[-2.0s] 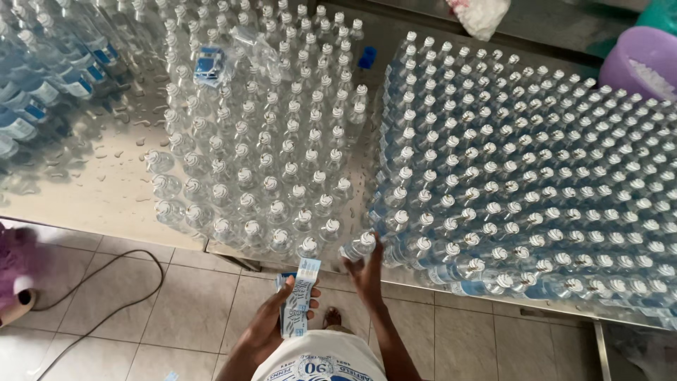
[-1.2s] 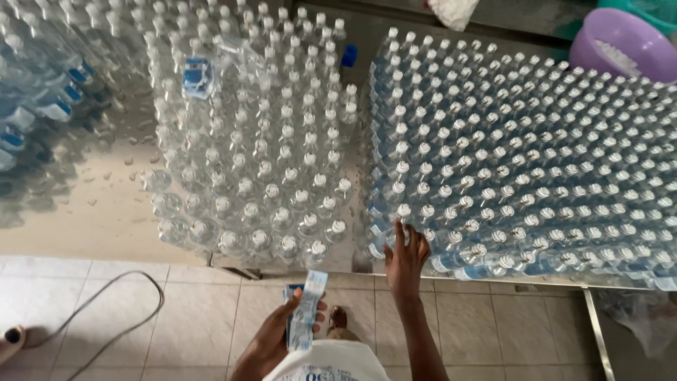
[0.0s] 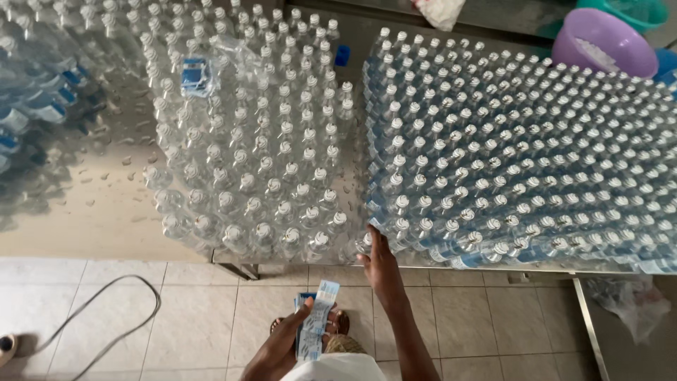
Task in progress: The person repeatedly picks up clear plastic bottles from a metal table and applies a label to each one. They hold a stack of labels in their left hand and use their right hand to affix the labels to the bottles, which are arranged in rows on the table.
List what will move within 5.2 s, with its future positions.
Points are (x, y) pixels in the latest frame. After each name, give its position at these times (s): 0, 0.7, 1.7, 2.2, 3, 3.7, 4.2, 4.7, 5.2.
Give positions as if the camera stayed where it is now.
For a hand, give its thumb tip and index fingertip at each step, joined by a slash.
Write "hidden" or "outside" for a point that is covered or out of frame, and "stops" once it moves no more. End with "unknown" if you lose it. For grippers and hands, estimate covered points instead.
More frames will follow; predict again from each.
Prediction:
stack of blue and white labels: (314, 324) (348, 318) (322, 316) (316, 318) (303, 324) (320, 326) (316, 325) (323, 319) (345, 314)
clear bottle with white cap: (364, 244) (366, 243) (366, 243) (366, 243) (360, 242) (355, 243) (357, 243) (368, 249) (427, 251)
blue and white sleeve label: hidden (360, 311) (372, 246) (369, 247) (353, 253) (350, 252) (352, 253) (360, 252) (417, 257)
left hand: (311, 306)/(336, 313) (346, 295)/(371, 312) (315, 298)/(339, 295) (309, 299)/(334, 296) (290, 308)/(317, 300) (312, 310)/(335, 301) (307, 308)/(332, 301) (315, 300)/(339, 298) (339, 294)/(362, 295)
right hand: (360, 263)/(370, 232) (365, 296)/(362, 267) (381, 246)/(376, 229) (366, 263)/(384, 236) (345, 255)/(376, 227) (343, 261)/(354, 241) (341, 262)/(356, 246) (360, 260)/(380, 237) (417, 264)/(440, 245)

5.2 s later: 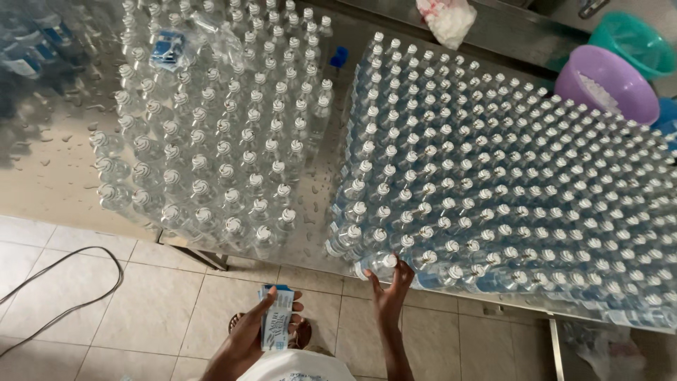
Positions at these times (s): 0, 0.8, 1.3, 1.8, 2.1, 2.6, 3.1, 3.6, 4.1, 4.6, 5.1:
stack of blue and white labels: (276, 317) (250, 314) (164, 319) (183, 296) (192, 285) (238, 301) (272, 309) (290, 339) (263, 314) (246, 295) (241, 292)
clear bottle with white cap: (320, 113) (320, 113) (320, 113) (324, 114) (333, 162) (315, 233) (308, 241) (308, 241) (308, 241) (308, 241) (311, 234)
blue and white sleeve label: hidden hidden hidden hidden hidden hidden hidden (296, 333) (317, 248) (311, 236) (312, 237)
left hand: (273, 295)/(301, 300) (236, 297)/(267, 291) (141, 303)/(180, 289) unknown

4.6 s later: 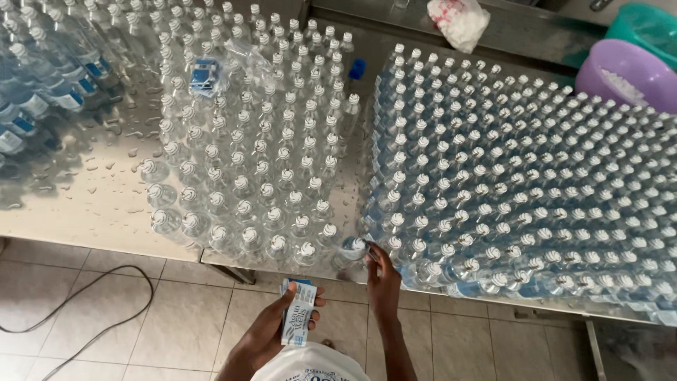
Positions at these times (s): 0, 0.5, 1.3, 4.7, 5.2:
stack of blue and white labels: (298, 312) (293, 310) (278, 317) hidden hidden
clear bottle with white cap: (352, 251) (355, 248) (350, 252) (366, 65) (366, 65)
clear bottle with white cap: (350, 113) (350, 113) (350, 113) (353, 165) (347, 248)
blue and white sleeve label: (352, 250) (353, 250) (340, 258) hidden (362, 81)
left hand: (293, 291)/(322, 299) (288, 288)/(318, 296) (272, 296)/(302, 304) unknown
right hand: (371, 264)/(371, 250) (347, 263)/(375, 245) (332, 270)/(349, 258) (348, 166)/(352, 159) (353, 247)/(361, 233)

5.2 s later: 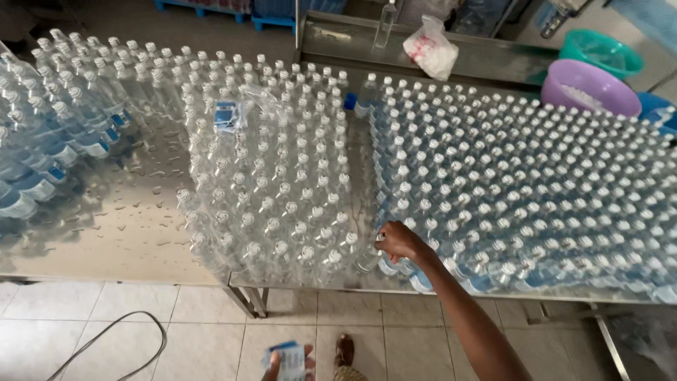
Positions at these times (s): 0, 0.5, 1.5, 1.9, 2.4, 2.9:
stack of blue and white labels: hidden (329, 348) (349, 328) (341, 328) (328, 338) (311, 350)
blue and white sleeve label: hidden hidden (374, 276) (370, 253) (369, 258) (359, 266)
right hand: (377, 250)/(381, 239) (365, 299)/(359, 282) (392, 271)/(384, 262) (389, 267)/(388, 252) (363, 271)/(390, 249) (351, 274)/(367, 273)

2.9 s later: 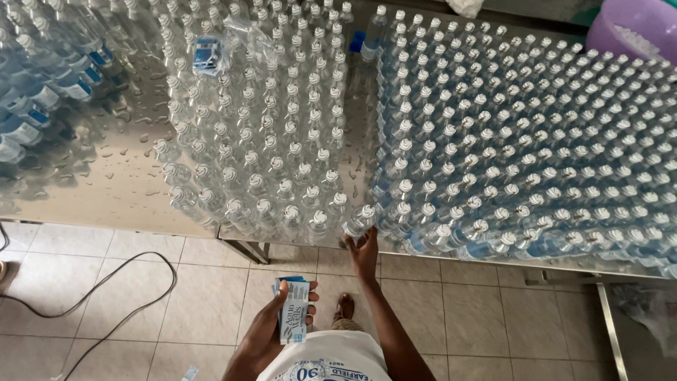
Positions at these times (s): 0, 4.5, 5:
stack of blue and white labels: (293, 310) (284, 302) (300, 325)
left hand: (285, 289)/(317, 290) (272, 291)/(309, 292) (293, 298)/(326, 312)
right hand: (344, 236)/(361, 235) (365, 215)/(367, 207) (307, 314)/(305, 291)

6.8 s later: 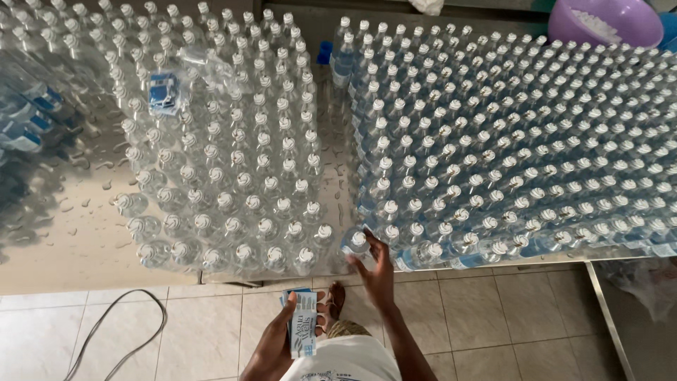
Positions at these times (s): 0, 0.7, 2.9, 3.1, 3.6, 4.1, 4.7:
stack of blue and white labels: (303, 322) (286, 344) (286, 290) (281, 296) (294, 326) (301, 363) (303, 344)
clear bottle with white cap: (322, 239) (322, 239) (322, 239) (322, 239) (348, 248) stops
blue and white sleeve label: (354, 246) (341, 250) hidden hidden hidden hidden hidden
blue and white sleeve label: hidden hidden hidden hidden hidden (305, 357) (314, 333)
left hand: (294, 300)/(326, 302) (275, 323)/(310, 319) (269, 288)/(301, 276) (264, 285)/(297, 276) (284, 304)/(319, 303) (300, 330)/(329, 346) (301, 318)/(332, 326)
right hand: (351, 264)/(367, 243) (333, 261)/(358, 242) (330, 115)/(328, 117) (351, 255)/(318, 232) (344, 257)/(346, 242) (304, 343)/(303, 328) (323, 317)/(316, 300)

